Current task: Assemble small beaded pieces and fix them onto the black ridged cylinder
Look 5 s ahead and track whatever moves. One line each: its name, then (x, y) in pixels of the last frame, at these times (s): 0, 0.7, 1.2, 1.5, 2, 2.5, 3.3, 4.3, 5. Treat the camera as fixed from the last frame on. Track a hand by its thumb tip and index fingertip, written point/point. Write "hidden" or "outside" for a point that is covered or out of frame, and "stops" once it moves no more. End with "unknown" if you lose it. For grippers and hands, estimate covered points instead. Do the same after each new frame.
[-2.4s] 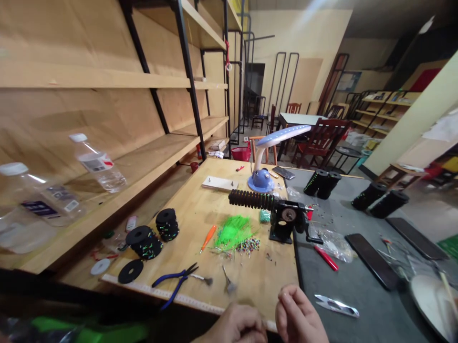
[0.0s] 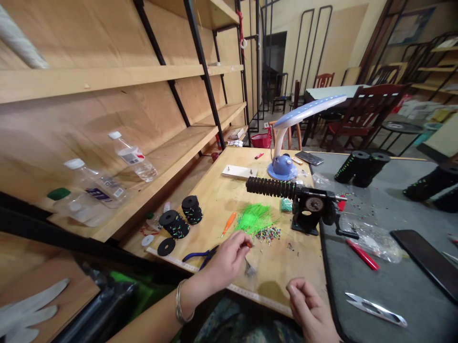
orange bead bunch on wire threader: (248, 245) (274, 297) (275, 297) (271, 294) (271, 294) (273, 300) (272, 299) (276, 300) (271, 297)
left hand: (248, 248)/(253, 251) (283, 303)/(273, 304) (281, 299)/(275, 301) (279, 296)/(273, 299) (278, 295)/(273, 297) (280, 302)/(276, 305) (280, 300)/(274, 305) (284, 305)/(278, 306) (280, 300)/(274, 304)
right hand: (290, 284)/(287, 293) (279, 297)/(278, 305) (279, 296)/(278, 305) (280, 296)/(278, 306) (281, 298)/(280, 308) (280, 300)/(278, 304) (285, 299)/(280, 297) (284, 300)/(283, 309) (284, 307)/(283, 286)

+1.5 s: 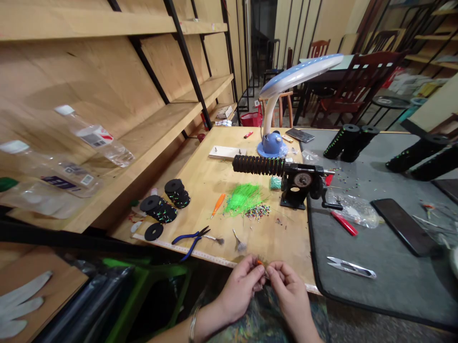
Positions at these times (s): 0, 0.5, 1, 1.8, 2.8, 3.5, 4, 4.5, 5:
orange bead bunch on wire threader: (260, 265) (259, 265) (261, 270) (260, 269) (264, 270) (260, 268) (260, 273) (262, 273) (264, 276)
left hand: (267, 266)/(262, 269) (266, 266)/(262, 267) (268, 271)/(264, 274) (267, 270)/(263, 274) (272, 274)/(267, 274) (268, 269)/(263, 273) (268, 272)/(264, 273) (270, 276)/(266, 277) (267, 278)/(266, 281)
right hand: (267, 266)/(266, 274) (269, 267)/(269, 275) (268, 269)/(266, 273) (272, 268)/(269, 266) (272, 269)/(271, 276) (272, 275)/(272, 256) (268, 277)/(268, 257) (270, 274)/(269, 259) (273, 267)/(272, 277)

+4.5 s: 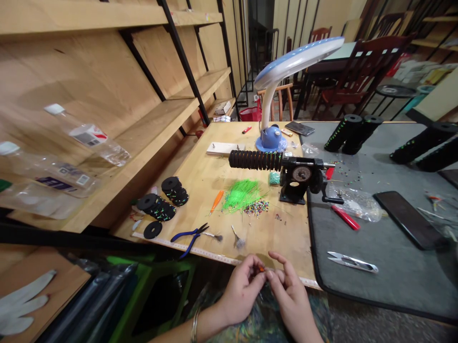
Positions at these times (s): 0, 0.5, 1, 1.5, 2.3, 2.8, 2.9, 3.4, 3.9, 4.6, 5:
orange bead bunch on wire threader: (260, 270) (263, 273) (264, 278) (256, 276) (247, 258) (249, 267) (249, 267) (250, 269) (242, 267) (224, 225) (216, 206)
left hand: (268, 272)/(264, 273) (265, 274)/(265, 277) (265, 281)/(265, 283) (268, 277)/(269, 281) (255, 252)/(252, 250) (260, 264)/(260, 269) (264, 267)/(262, 269) (262, 267)/(262, 274) (249, 267)/(251, 271) (217, 222)/(227, 209) (213, 240)/(223, 232)
right hand: (268, 270)/(268, 255) (272, 264)/(271, 273) (273, 262)/(274, 273) (272, 265)/(272, 275) (273, 279)/(280, 294) (275, 272)/(279, 287) (274, 273)/(278, 288) (267, 276)/(264, 250) (250, 271)/(252, 277) (267, 259)/(268, 269) (263, 259)/(264, 269)

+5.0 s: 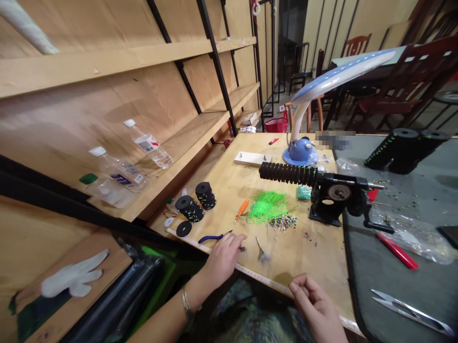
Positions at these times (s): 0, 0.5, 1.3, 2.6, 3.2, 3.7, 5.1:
grey bead bunch on wire threader: (242, 249) (274, 299) (276, 297) (276, 299) (274, 300) (276, 302) (277, 306)
left hand: (238, 249)/(248, 243) (284, 299)/(277, 296) (291, 298)/(281, 300) (290, 297)/(279, 301) (287, 300)/(280, 303) (284, 303)/(283, 308) (284, 317)/(285, 316)
right hand: (292, 282)/(292, 293) (288, 291)/(288, 303) (291, 299)/(293, 315) (288, 306)/(291, 326) (287, 301)/(292, 321) (289, 299)/(286, 305) (297, 298)/(296, 311)

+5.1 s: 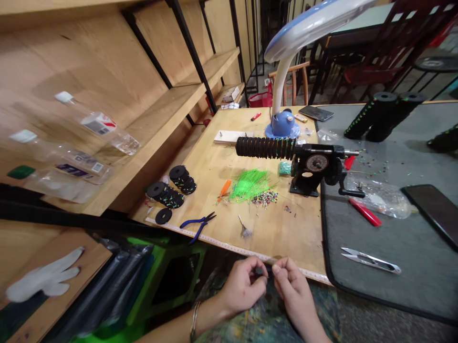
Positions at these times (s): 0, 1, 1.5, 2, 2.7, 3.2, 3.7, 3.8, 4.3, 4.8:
grey bead bunch on wire threader: (258, 272) (256, 256) (240, 245) (256, 250) (275, 228) (274, 232) (273, 236) (263, 247) (253, 255) (252, 256)
left hand: (265, 280)/(266, 280) (263, 255)/(258, 258) (254, 246)/(249, 249) (277, 256)/(274, 260) (293, 229)/(292, 235) (296, 214)/(297, 219) (290, 243)/(289, 240) (282, 252)/(278, 250) (276, 257)/(267, 256) (274, 256)/(266, 256)
right hand: (275, 264)/(275, 274) (271, 276)/(275, 287) (278, 268)/(280, 282) (278, 268)/(278, 279) (299, 245)/(294, 251) (311, 240)/(306, 249) (303, 257)/(299, 269) (294, 261)/(290, 275) (274, 264)/(273, 279) (270, 264)/(272, 278)

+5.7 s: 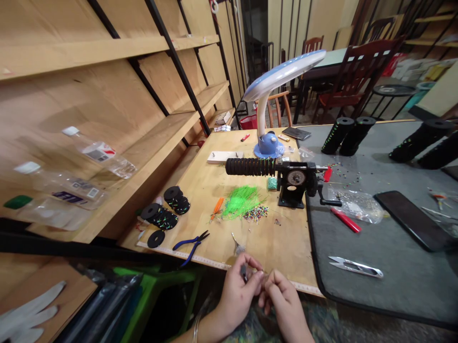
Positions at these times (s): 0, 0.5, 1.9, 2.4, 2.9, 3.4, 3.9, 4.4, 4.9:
grey bead bunch on wire threader: (244, 272) (249, 279) (217, 287) (219, 287) (228, 294) (231, 289) (253, 277) (256, 281) (257, 276)
left hand: (264, 269)/(258, 270) (258, 275)/(262, 274) (237, 291)/(228, 301) (242, 290)/(233, 302) (247, 289)/(246, 303) (248, 278)/(246, 293) (261, 277)/(257, 280) (266, 284)/(259, 288) (264, 274)/(258, 284)
right hand: (262, 276)/(266, 292) (262, 272)/(263, 288) (264, 223)/(259, 220) (271, 215)/(261, 211) (251, 311)/(245, 271) (247, 296)/(250, 309) (267, 276)/(268, 290) (262, 277)/(262, 288) (263, 275)/(265, 288)

